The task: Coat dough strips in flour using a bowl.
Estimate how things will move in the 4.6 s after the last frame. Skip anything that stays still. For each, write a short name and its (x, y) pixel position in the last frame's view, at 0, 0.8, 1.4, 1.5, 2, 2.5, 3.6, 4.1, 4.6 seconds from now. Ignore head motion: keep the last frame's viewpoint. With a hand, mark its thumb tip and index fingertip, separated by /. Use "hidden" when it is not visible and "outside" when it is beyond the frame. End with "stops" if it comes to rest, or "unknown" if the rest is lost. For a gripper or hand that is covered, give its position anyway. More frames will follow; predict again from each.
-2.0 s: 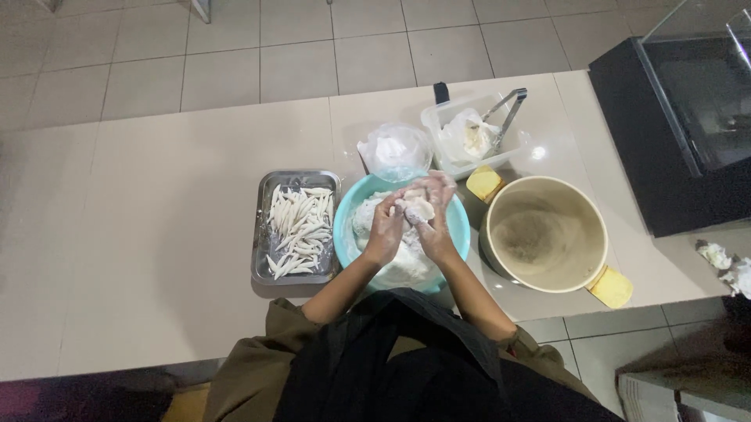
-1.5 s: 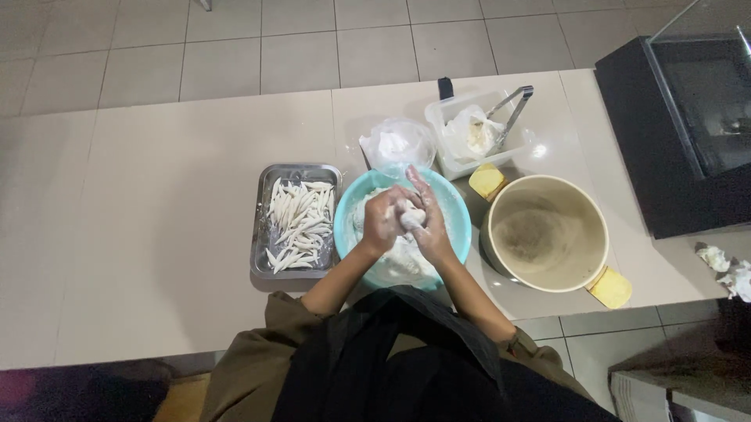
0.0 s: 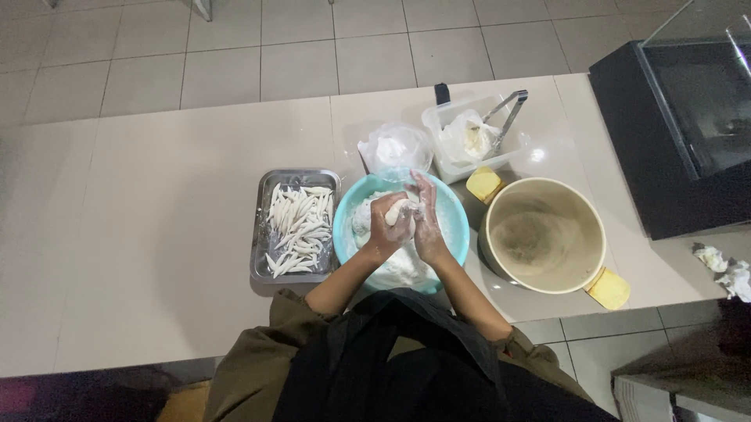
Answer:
large white dough lump: (399, 212) (440, 200) (419, 220) (415, 225) (414, 220) (437, 215) (386, 214) (389, 209) (388, 201)
left hand: (416, 204)/(413, 203) (399, 195)/(402, 168) (424, 211)/(427, 197) (412, 202)/(420, 212) (385, 213)/(396, 173) (389, 195)/(411, 171) (374, 193)/(377, 189) (370, 191)/(384, 186) (366, 184)/(384, 179)
right hand: (417, 206)/(416, 173) (424, 195)/(437, 188) (426, 202)/(450, 168) (432, 204)/(454, 171) (409, 222)/(414, 188) (425, 207)/(431, 205) (420, 239)/(412, 206) (420, 220)/(426, 199) (403, 251)/(418, 211)

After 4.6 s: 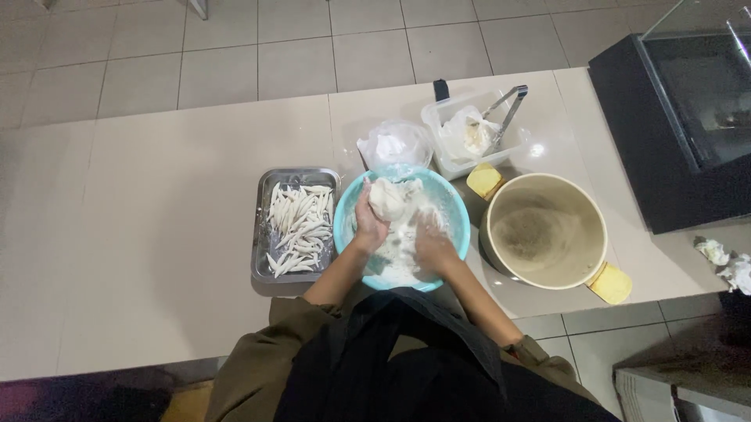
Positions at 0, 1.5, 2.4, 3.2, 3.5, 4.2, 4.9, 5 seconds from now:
large white dough lump: (387, 199) (388, 186) (397, 189) (404, 212) (403, 214) (407, 219) (410, 209) (413, 212)
left hand: (364, 182)/(383, 177) (375, 180)/(375, 169) (370, 179)/(388, 169) (389, 190)/(409, 189) (374, 177)/(388, 173) (397, 195)/(419, 197) (379, 188)/(398, 174) (374, 191)/(395, 169)
right hand: (402, 249)/(417, 208) (422, 271)/(421, 263) (413, 223)/(410, 207) (417, 185)/(399, 189) (398, 215)/(395, 199) (422, 204)/(422, 190) (406, 210)/(406, 188) (406, 212)/(408, 196)

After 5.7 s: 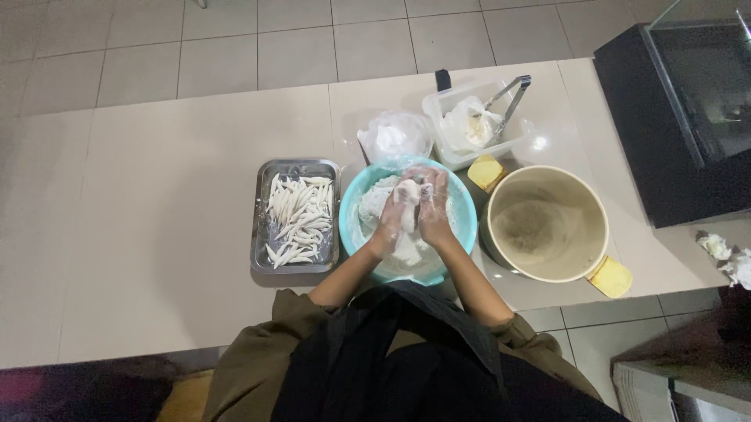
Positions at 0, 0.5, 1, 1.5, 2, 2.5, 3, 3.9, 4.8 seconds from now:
large white dough lump: (407, 199) (406, 198) (408, 204) (401, 206) (392, 197) hidden hidden hidden (391, 195)
small white dough strip: hidden hidden hidden hidden (422, 204) (398, 210) hidden hidden hidden
left hand: (402, 191)/(415, 176) (410, 203)/(406, 187) (417, 216)/(402, 182) (423, 220)/(415, 194) (409, 209)/(413, 202) (383, 173)/(401, 168) (376, 183)/(409, 170) (356, 176)/(390, 157) (369, 200)/(373, 183)
right hand: (421, 189)/(421, 168) (420, 195)/(413, 182) (413, 207)/(407, 195) (425, 208)/(422, 198) (419, 206)/(423, 196) (406, 215)/(399, 193) (404, 193)/(414, 164) (388, 199)/(393, 169) (415, 188)/(411, 176)

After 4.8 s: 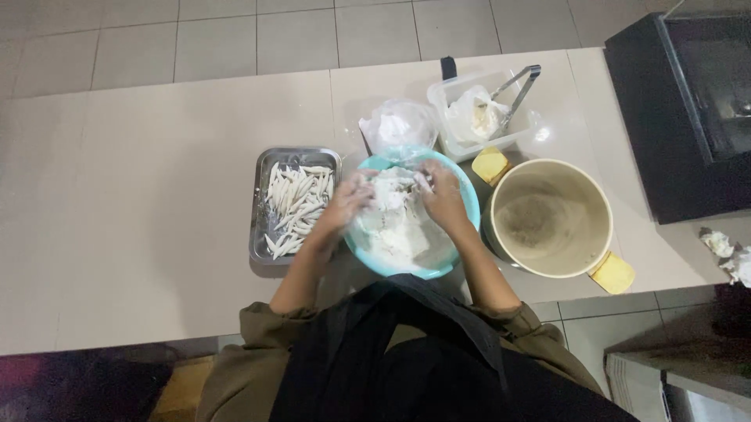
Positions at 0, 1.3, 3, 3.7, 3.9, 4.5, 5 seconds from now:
small white dough strip: hidden (399, 193) hidden (292, 157) (292, 164) hidden hidden
left hand: (372, 192)/(376, 175) (403, 198)/(404, 189) (411, 178)/(416, 146) (306, 170)/(300, 144) (302, 182)/(300, 161) (413, 214)/(417, 180) (412, 205)/(412, 185)
right hand: (420, 181)/(416, 169) (423, 184)/(418, 173) (378, 177)/(385, 138) (434, 191)/(429, 169) (437, 196)/(430, 179) (413, 210)/(410, 193) (426, 202)/(416, 188)

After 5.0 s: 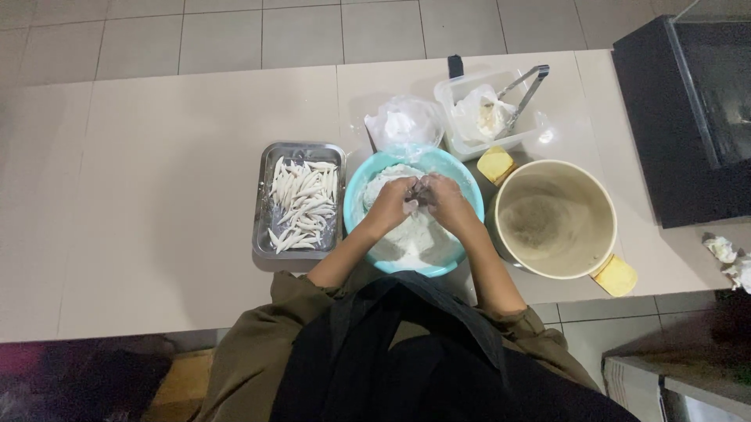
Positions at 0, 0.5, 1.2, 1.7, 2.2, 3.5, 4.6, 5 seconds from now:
small white dough strip: (418, 192) (396, 194) (396, 197) (399, 190) hidden hidden (298, 164) hidden
left hand: (417, 203)/(418, 183) (401, 167)/(420, 168) (394, 171)/(408, 174) (385, 157)/(414, 151) (383, 165)/(410, 149) (373, 160)/(403, 144) (312, 174)/(304, 160) (397, 194)/(400, 173)
right hand: (431, 200)/(422, 186) (417, 200)/(403, 181) (400, 142)/(402, 141) (406, 216)/(397, 199) (408, 183)/(418, 158) (389, 182)/(388, 149) (426, 198)/(416, 191) (421, 197)/(415, 190)

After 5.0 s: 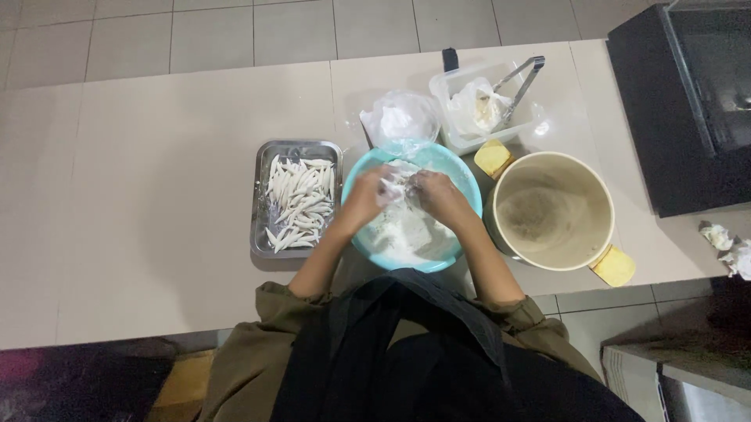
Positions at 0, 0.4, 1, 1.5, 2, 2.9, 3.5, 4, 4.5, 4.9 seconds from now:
small white dough strip: hidden (413, 180) (412, 184) (407, 185) (367, 172) (303, 151) hidden hidden hidden hidden
small white dough strip: hidden hidden hidden hidden hidden hidden hidden (417, 195) (426, 177) (406, 187)
left hand: (393, 191)/(396, 169) (412, 190)/(412, 180) (398, 152)/(425, 149) (376, 150)/(418, 138) (372, 150)/(408, 135) (317, 154)/(314, 134) (359, 170)/(355, 151) (413, 201)/(420, 186) (419, 185)/(422, 174) (387, 158)/(421, 152)
right hand: (417, 193)/(412, 186) (421, 182)/(419, 175) (419, 160)/(425, 133) (411, 144)/(433, 113) (394, 149)/(417, 114) (432, 197)/(423, 175) (430, 195)/(422, 186) (422, 201)/(421, 191) (428, 175)/(429, 163) (406, 181)/(407, 154)

